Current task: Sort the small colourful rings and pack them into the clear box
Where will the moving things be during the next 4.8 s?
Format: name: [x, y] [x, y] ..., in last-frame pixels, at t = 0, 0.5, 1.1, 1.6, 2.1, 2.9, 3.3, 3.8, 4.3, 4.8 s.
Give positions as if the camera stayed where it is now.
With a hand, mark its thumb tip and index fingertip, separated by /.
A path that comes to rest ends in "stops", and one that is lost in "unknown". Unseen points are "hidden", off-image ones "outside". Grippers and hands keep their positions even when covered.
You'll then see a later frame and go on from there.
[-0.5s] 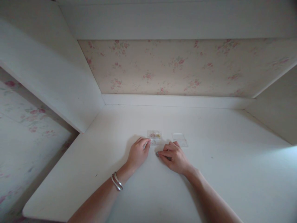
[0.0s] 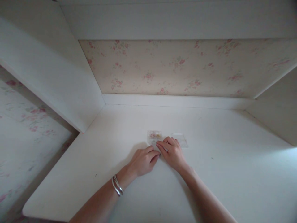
small blue ring: [160, 155] [159, 155] [154, 142] [153, 142] hidden hidden hidden hidden hidden hidden
small blue ring: hidden hidden hidden hidden [158, 156] [158, 157] [153, 145] [153, 143] hidden hidden
left hand: [158, 156]/[160, 156] [158, 157]/[159, 157] [152, 143]/[154, 142] [150, 145]/[153, 143] [155, 158]/[159, 157] [157, 157]/[157, 159] [153, 144]/[154, 145] [150, 141]/[152, 141] stops
right hand: [159, 145]/[156, 144] [163, 142]/[161, 142] [159, 156]/[157, 156] [160, 156]/[157, 157] [160, 143]/[157, 143] [164, 146]/[161, 145] [159, 154]/[158, 156] [159, 157]/[158, 160] [157, 146]/[156, 147] [168, 139]/[166, 140]

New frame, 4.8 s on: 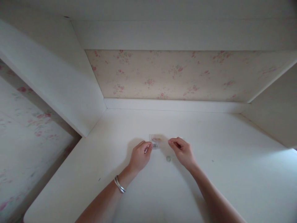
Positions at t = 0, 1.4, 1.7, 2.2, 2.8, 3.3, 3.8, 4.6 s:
small green ring: [168, 159] [168, 159] [168, 159] [168, 159] [168, 159] [169, 160] [166, 155] [162, 146]
left hand: [152, 145]/[153, 146] [169, 161]/[170, 162] [166, 155]/[167, 155] [162, 147]/[163, 148] [164, 155]/[165, 155] [168, 161]/[167, 162] [164, 154]/[165, 155] [149, 141]/[150, 142]
right hand: [171, 142]/[169, 143] [172, 148]/[169, 149] [173, 148]/[170, 150] [172, 159]/[170, 164] [172, 148]/[169, 149] [171, 145]/[167, 145] [176, 143]/[173, 143] [176, 147]/[181, 137]

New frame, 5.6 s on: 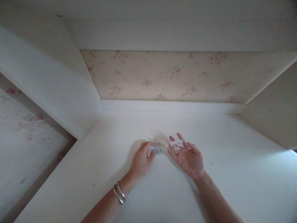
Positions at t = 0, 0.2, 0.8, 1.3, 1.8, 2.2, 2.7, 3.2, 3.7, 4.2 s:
clear lid with white print: [179, 147] [174, 148] [164, 150] [158, 149] stops
left hand: [154, 151]/[153, 143] [163, 161]/[156, 140] [162, 162]/[156, 141] [157, 158]/[152, 140] [156, 157]/[151, 139] [156, 159]/[150, 140] [157, 158]/[152, 141] [156, 158]/[152, 141] stops
right hand: [187, 142]/[177, 132] [182, 144]/[172, 135] [173, 148]/[168, 142] [165, 150]/[163, 143] [163, 152]/[160, 144] [162, 153]/[160, 145] [159, 157]/[160, 145] stops

